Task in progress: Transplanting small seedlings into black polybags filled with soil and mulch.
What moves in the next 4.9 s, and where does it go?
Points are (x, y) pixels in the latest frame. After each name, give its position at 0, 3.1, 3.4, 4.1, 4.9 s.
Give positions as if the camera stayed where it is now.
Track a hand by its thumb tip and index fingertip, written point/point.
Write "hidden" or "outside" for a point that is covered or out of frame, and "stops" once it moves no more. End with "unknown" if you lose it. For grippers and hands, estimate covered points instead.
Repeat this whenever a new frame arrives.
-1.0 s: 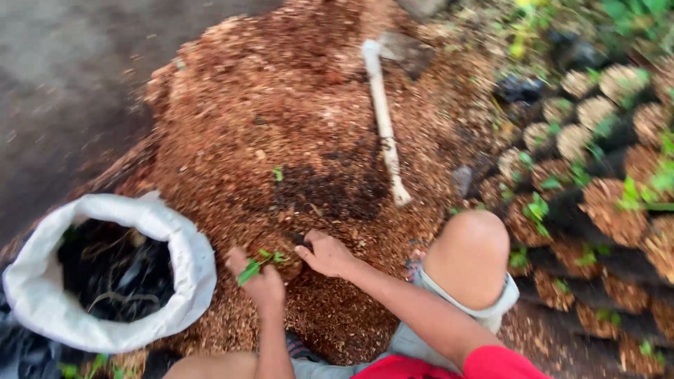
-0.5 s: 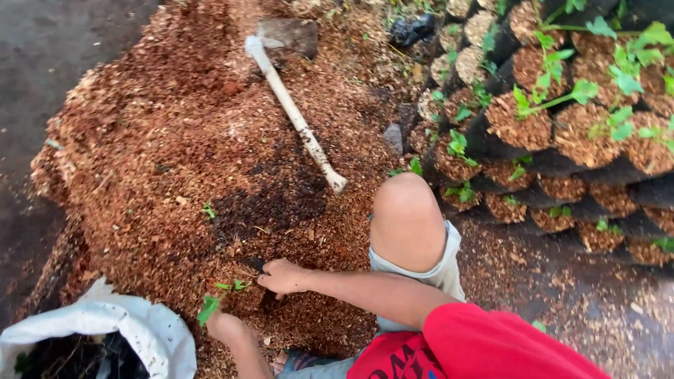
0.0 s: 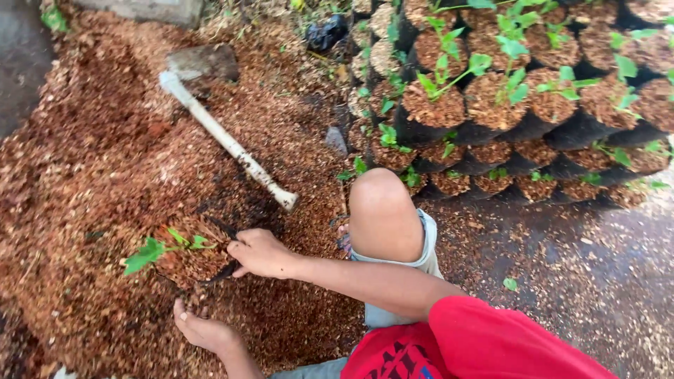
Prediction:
filled black polybag with seedling: (196, 255) (669, 5) outside hidden hidden
right hand: (235, 251)/(240, 267) outside outside (397, 48)/(399, 46) (270, 222)/(272, 219)

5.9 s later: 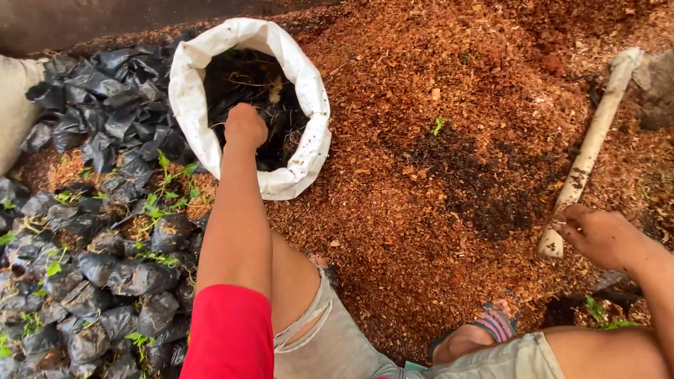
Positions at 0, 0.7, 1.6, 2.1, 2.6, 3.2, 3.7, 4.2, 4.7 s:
black plastic polybag: hidden hidden (267, 87) (391, 131) (472, 158) (498, 143) (494, 213) (421, 208) (423, 198)
left hand: (255, 124)/(252, 127) (287, 151)/(276, 147) (237, 82)/(240, 71) (359, 109)/(366, 91) (467, 151)/(484, 133) (466, 158)/(483, 137) (457, 212)/(471, 193) (403, 192)/(403, 166) (404, 197)/(418, 163)
right hand: (563, 227)/(567, 221) (549, 221)/(552, 216) (546, 219)/(544, 211) (489, 182)/(484, 172) (494, 162)/(478, 153) (487, 176)/(498, 134) (482, 240)/(482, 206) (503, 170)/(501, 162) (461, 181)/(470, 169)

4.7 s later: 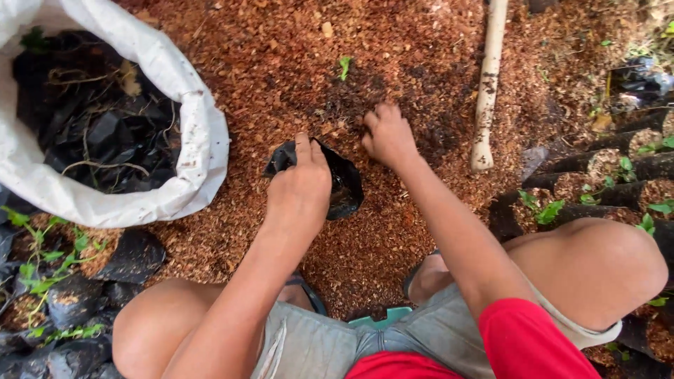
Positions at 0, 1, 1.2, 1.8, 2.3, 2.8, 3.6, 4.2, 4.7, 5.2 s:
black plastic polybag: (329, 179) (341, 163) (334, 166) (327, 163) (323, 169) (346, 168) (342, 168) (336, 168) (334, 168) (325, 165)
left hand: (308, 186)/(310, 142) (314, 167)/(304, 133) (313, 170)/(305, 132) (302, 174)/(311, 139) (300, 170)/(304, 142) (322, 174)/(321, 144) (327, 173)/(326, 144) (313, 174)/(311, 146) (307, 177)/(310, 150) (302, 170)/(306, 145)
right hand: (367, 135)/(371, 119) (381, 153)/(388, 143) (397, 130)/(401, 113) (333, 173)/(322, 166) (329, 169)/(310, 156) (420, 179)/(422, 173) (438, 191)/(448, 192) (357, 195)/(381, 174) (362, 199)/(368, 181) (308, 176)/(313, 146)

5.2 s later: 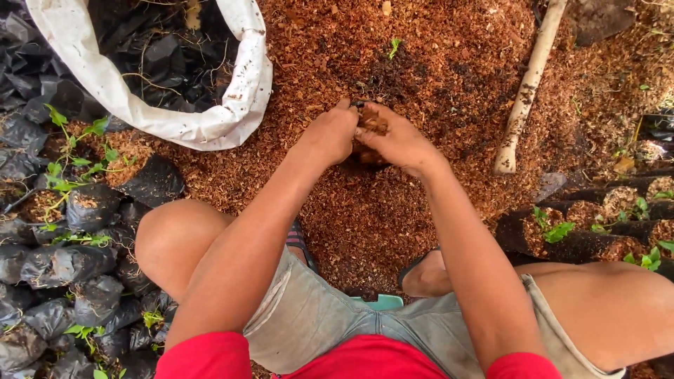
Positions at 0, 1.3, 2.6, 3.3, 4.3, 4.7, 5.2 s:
black plastic polybag: (364, 137) (374, 136) (380, 135) (370, 142) (361, 143) (364, 132) (358, 157)
left hand: (342, 136)/(351, 115) (348, 139)/(359, 115) (354, 135)/(362, 110) (348, 140)/(363, 119) (335, 133)/(337, 95) (333, 131)/(319, 88) (332, 160)/(314, 125)
right hand: (353, 137)/(362, 112) (473, 154)/(482, 148) (447, 83)/(463, 69) (433, 137)/(433, 128) (362, 141)/(357, 131) (394, 118)/(401, 122) (392, 149)/(397, 152)

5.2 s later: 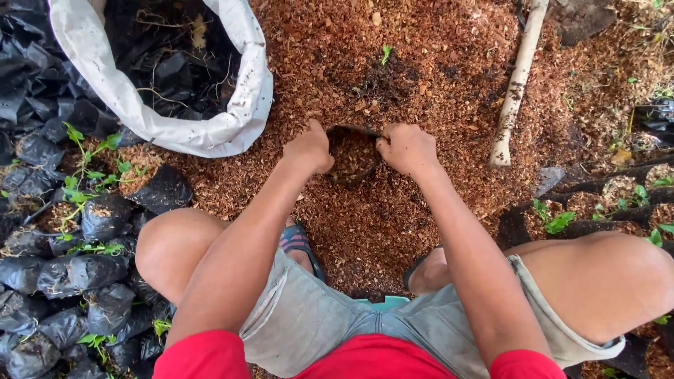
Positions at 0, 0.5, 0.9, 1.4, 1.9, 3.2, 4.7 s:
black plastic polybag: (353, 154) (354, 161) (355, 149) (350, 123) (350, 118) (353, 134) (351, 143)
left hand: (329, 159)/(310, 127) (292, 137)/(286, 117) (339, 167)/(327, 170) (342, 166)/(321, 141) (339, 152)/(321, 134) (328, 175)/(315, 141) (319, 148)/(316, 125)
right hand: (384, 143)/(389, 146) (402, 143)/(398, 154) (375, 172)/(379, 165) (361, 165)/(369, 153) (368, 169)/(360, 173) (366, 182)/(363, 194) (337, 158)/(344, 169)

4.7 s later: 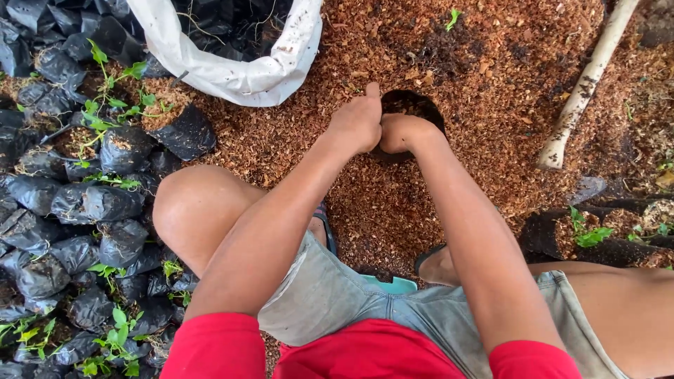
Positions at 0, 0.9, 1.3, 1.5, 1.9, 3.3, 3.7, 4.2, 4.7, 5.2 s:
black plastic polybag: (405, 124) (396, 120) (392, 119) (389, 122) (405, 135) (409, 114) (414, 106) (414, 110) (391, 137) (397, 137)
left hand: (372, 123)/(372, 96) (382, 154)/(386, 162) (389, 160)/(394, 167) (404, 166)/(399, 168) (368, 124)/(375, 126) (373, 136)/(369, 131) (384, 144)/(368, 119) (373, 145)/(369, 119) (337, 151)/(339, 131) (343, 143)/(342, 129)
right hand: (383, 137)/(388, 150) (379, 124)/(388, 143) (406, 118)/(397, 122) (397, 94)/(400, 69) (438, 128)/(444, 118) (419, 158)/(420, 141) (403, 155)/(416, 141) (412, 157)/(401, 155) (431, 168)/(425, 157) (441, 163)/(437, 170)

